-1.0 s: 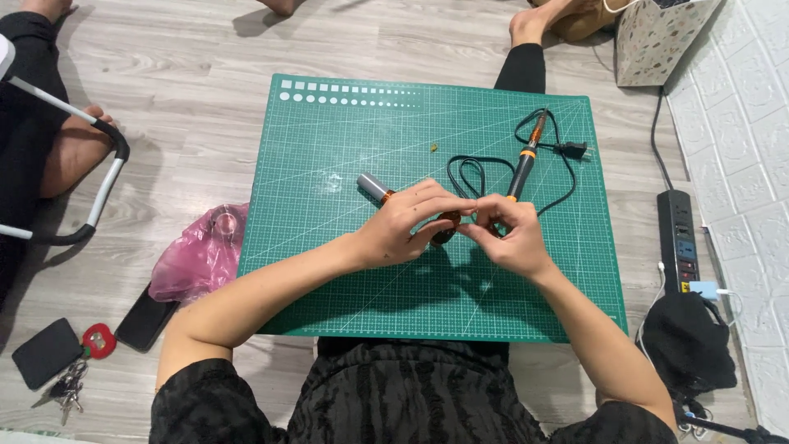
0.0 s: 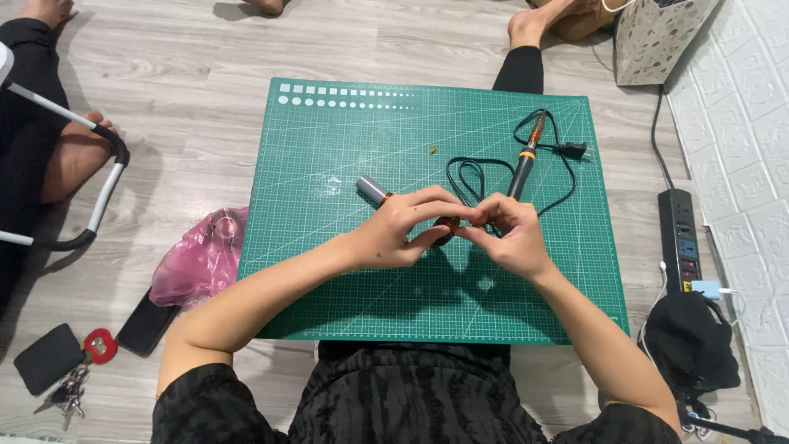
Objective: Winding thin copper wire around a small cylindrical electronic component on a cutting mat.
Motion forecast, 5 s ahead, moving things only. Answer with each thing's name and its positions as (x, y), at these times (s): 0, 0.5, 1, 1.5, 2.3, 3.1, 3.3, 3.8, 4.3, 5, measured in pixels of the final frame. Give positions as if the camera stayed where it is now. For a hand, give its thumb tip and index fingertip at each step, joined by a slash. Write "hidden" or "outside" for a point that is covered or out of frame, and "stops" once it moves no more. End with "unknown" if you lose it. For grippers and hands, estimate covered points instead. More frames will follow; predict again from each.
left hand: (447, 225)/(473, 214) (448, 231)/(476, 230) (455, 222)/(462, 216) (448, 211)/(460, 200) (443, 218)/(473, 232) (449, 226)/(469, 234) (455, 229)/(473, 233) (454, 226)/(469, 205) (446, 223)/(461, 225) (454, 225)/(466, 225)
right hand: (459, 231)/(468, 222) (449, 242)/(452, 229) (455, 228)/(455, 225) (462, 223)/(461, 221) (452, 236)/(443, 228) (452, 241)/(450, 230) (458, 239)/(451, 224) (454, 239)/(451, 216) (456, 241)/(451, 221) (458, 239)/(458, 229)

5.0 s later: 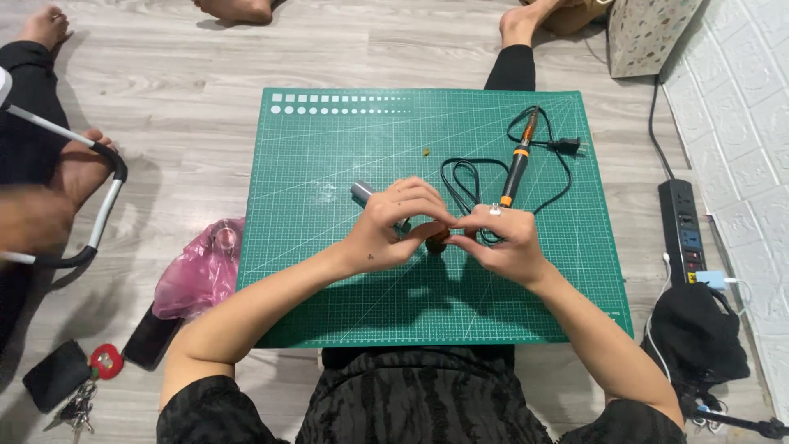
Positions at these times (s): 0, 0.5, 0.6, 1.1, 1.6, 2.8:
left hand: (445, 222)/(456, 222) (449, 234)/(453, 232) (446, 232)/(452, 232) (445, 229)/(458, 234) (443, 232)/(461, 246) (431, 245)/(452, 250)
right hand: (450, 237)/(449, 227) (454, 230)/(451, 217) (451, 231)/(448, 226) (447, 248)/(440, 227) (446, 248)/(447, 242) (446, 254)/(452, 250)

